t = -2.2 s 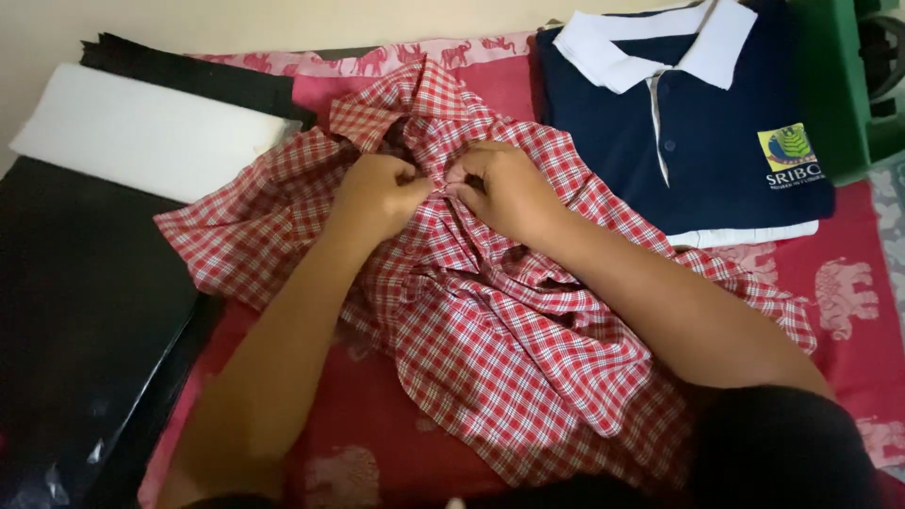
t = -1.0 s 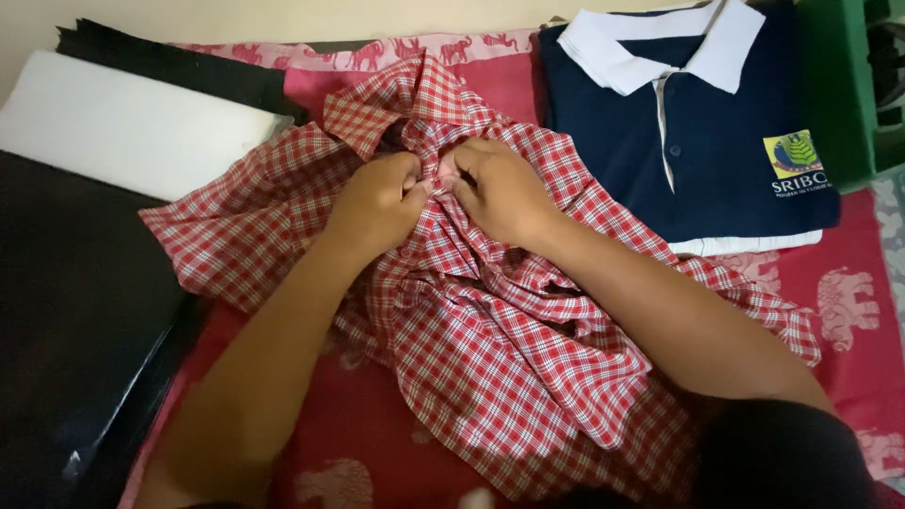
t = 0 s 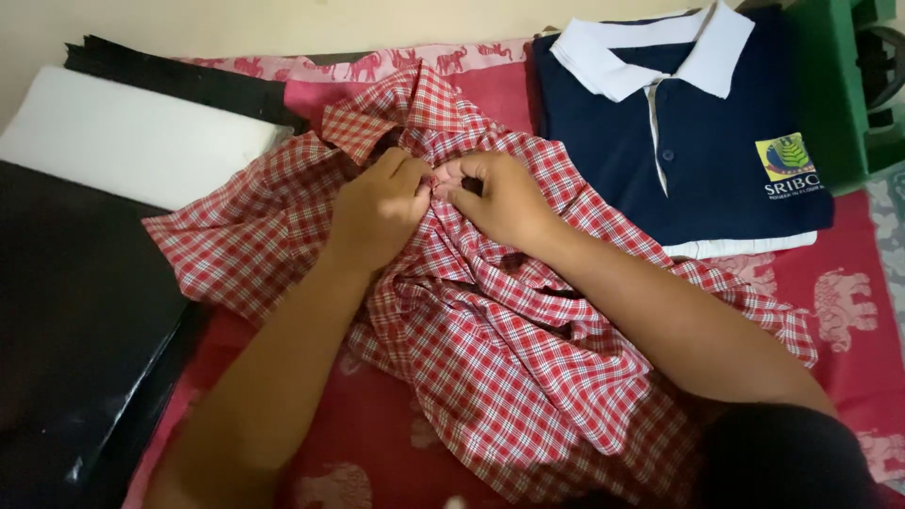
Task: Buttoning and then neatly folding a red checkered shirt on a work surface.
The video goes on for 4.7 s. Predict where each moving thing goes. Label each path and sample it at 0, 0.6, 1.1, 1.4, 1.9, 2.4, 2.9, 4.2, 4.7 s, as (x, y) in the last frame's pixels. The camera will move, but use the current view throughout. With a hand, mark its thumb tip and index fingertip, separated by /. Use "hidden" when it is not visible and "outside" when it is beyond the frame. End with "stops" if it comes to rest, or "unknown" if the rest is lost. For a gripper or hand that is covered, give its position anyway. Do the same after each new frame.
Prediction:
left hand: (424, 186)/(424, 179) (426, 186)/(422, 172) (418, 193)/(422, 179) (414, 196)/(421, 182) (414, 187)/(418, 182) (422, 184)/(423, 173) (417, 183)/(390, 154) (427, 273)/(393, 204) (427, 263)/(410, 267)
right hand: (440, 194)/(436, 188) (439, 183)/(441, 181) (437, 189)/(432, 187) (432, 191)/(428, 191) (442, 198)/(441, 192) (433, 202)/(437, 184) (430, 193)/(431, 188) (473, 304)/(480, 291) (453, 278)/(469, 278)

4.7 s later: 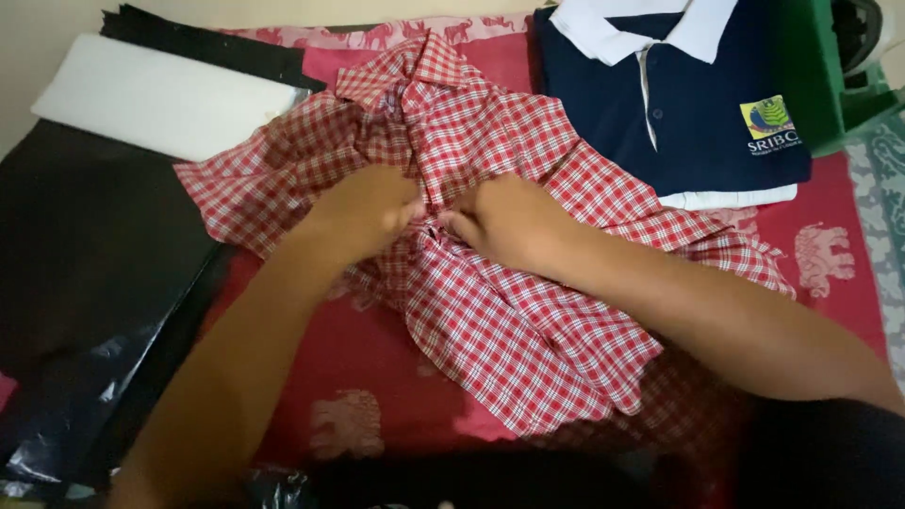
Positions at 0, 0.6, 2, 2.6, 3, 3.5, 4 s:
left hand: (420, 217)/(404, 223) (436, 229)/(428, 222) (441, 224)/(442, 218) (440, 224)/(445, 221) (441, 220)/(443, 228) (442, 211)/(439, 217) (434, 215)/(439, 222)
right hand: (445, 230)/(460, 233) (467, 225)/(471, 221) (458, 225)/(458, 213) (450, 226)/(447, 217) (449, 221)/(446, 216) (452, 229)/(450, 224) (447, 213)/(441, 209)

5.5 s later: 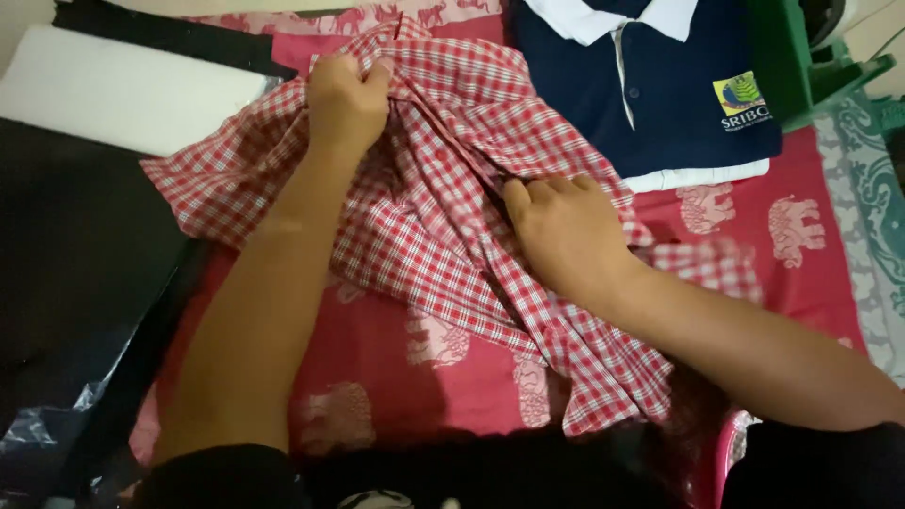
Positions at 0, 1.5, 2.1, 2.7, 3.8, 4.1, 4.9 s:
red checkered shirt: (445, 212) (438, 200) (430, 190) (429, 193) (432, 193) stops
left hand: (386, 63)/(357, 97) (443, 203)/(436, 191) (441, 186)/(431, 189) (434, 184)/(430, 191) (434, 175)/(439, 170) (439, 189)/(436, 181) (429, 168)/(427, 167)
right hand: (528, 210)/(525, 214) (459, 197)/(463, 186) (458, 185)/(452, 180) (449, 186)/(448, 179) (448, 189)/(445, 176) (455, 184)/(457, 179) (521, 251)/(524, 236)

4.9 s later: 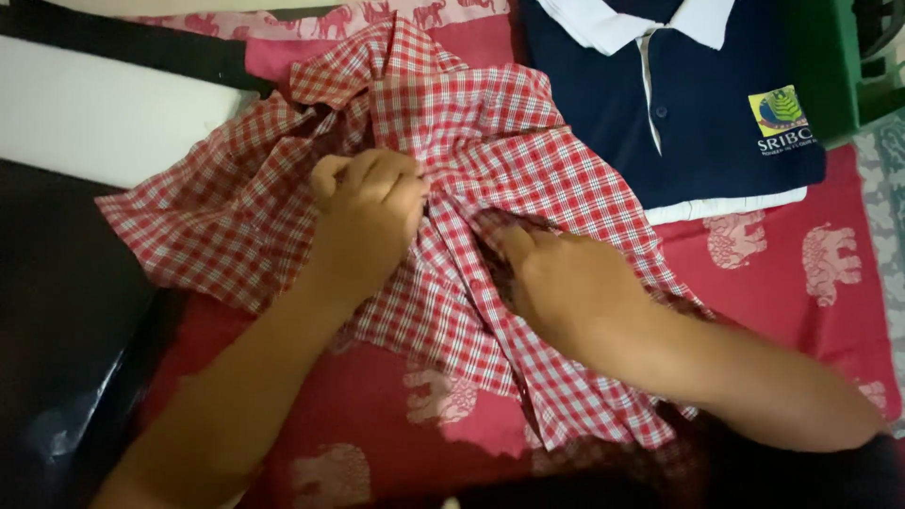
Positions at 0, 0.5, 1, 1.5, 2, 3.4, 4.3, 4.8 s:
red checkered shirt: (431, 221) (429, 206) (429, 227) (421, 215) (427, 209) (431, 207) (443, 205) (450, 207)
left hand: (422, 190)/(419, 188) (426, 120)/(415, 124) (457, 230)/(451, 214) (482, 261)/(472, 247) (483, 248)/(482, 238) (484, 238)/(470, 226) (490, 247)/(495, 242) (472, 235)/(486, 220)
right hand: (522, 283)/(525, 265) (535, 217)/(543, 205) (501, 224)/(504, 216) (505, 237)/(500, 224) (497, 242)/(488, 234) (496, 251)/(493, 243) (512, 225)/(504, 242) (507, 250)/(509, 256)

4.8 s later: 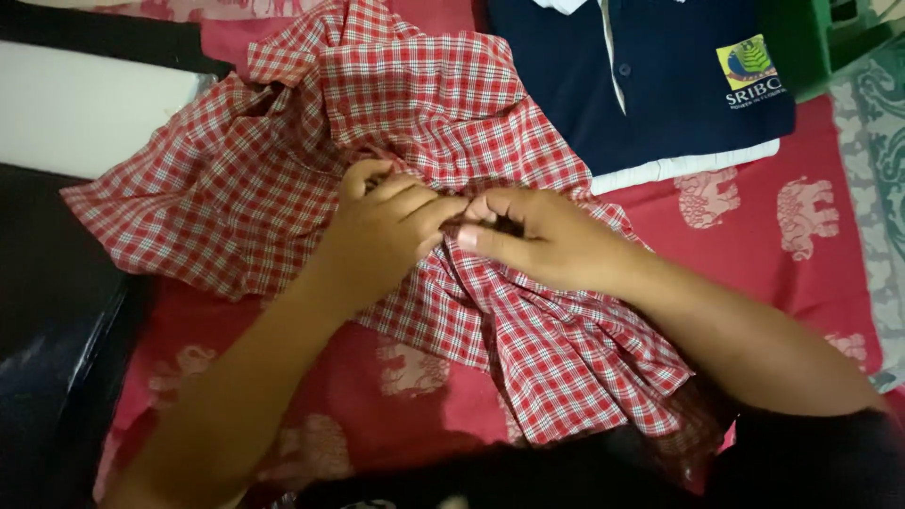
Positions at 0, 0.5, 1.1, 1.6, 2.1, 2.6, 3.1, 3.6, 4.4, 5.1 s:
left hand: (439, 224)/(452, 208) (391, 89)/(393, 110) (433, 234)/(425, 243) (474, 258)/(460, 232) (473, 259)/(466, 244) (471, 265)/(469, 246) (479, 269)/(474, 251) (477, 268)/(471, 252) (468, 259)/(473, 231) (472, 260)/(479, 247)
right hand: (467, 239)/(472, 244) (530, 208)/(538, 196) (531, 214)/(529, 192) (498, 243)/(500, 231) (490, 259)/(487, 240) (485, 260)/(479, 249) (488, 248)/(480, 258) (490, 252)/(476, 261) (485, 262)/(465, 253) (489, 252)/(485, 254)

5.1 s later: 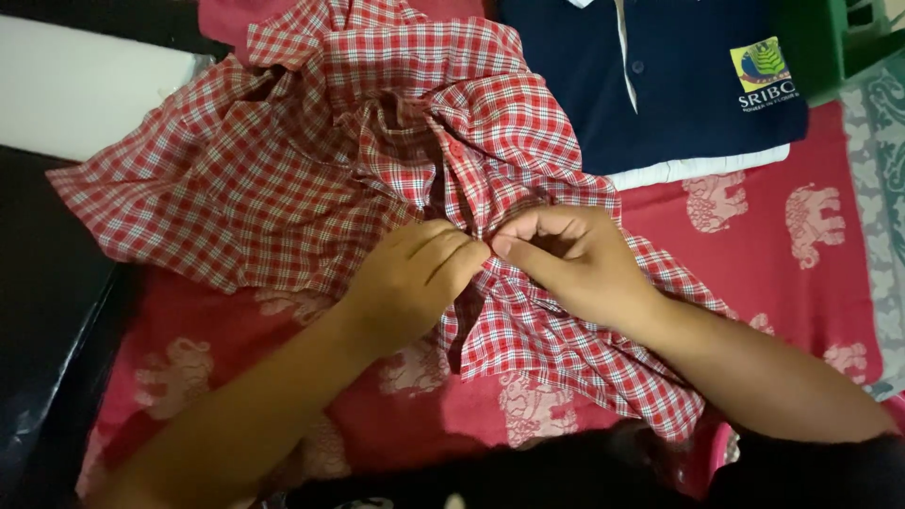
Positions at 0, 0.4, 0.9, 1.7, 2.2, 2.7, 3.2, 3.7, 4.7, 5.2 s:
red checkered shirt: (404, 195) (407, 194) (417, 201) (445, 192) (395, 138) (420, 146) (426, 139) (412, 316) (349, 112) (375, 153)
left hand: (480, 258)/(488, 245) (479, 268)/(501, 250) (265, 68)/(283, 111) (293, 63)/(247, 2) (6, 85)/(24, 107) (99, 192)/(94, 109) (74, 153)/(88, 117) unknown
right hand: (498, 250)/(493, 252) (504, 240)/(493, 253) (559, 185)/(599, 183) (626, 233)/(622, 218) (581, 9)/outside (677, 237)/(591, 158) (637, 225)/(586, 201) (792, 153)/(787, 160) (598, 185)/(598, 175) (684, 318)/(663, 327)

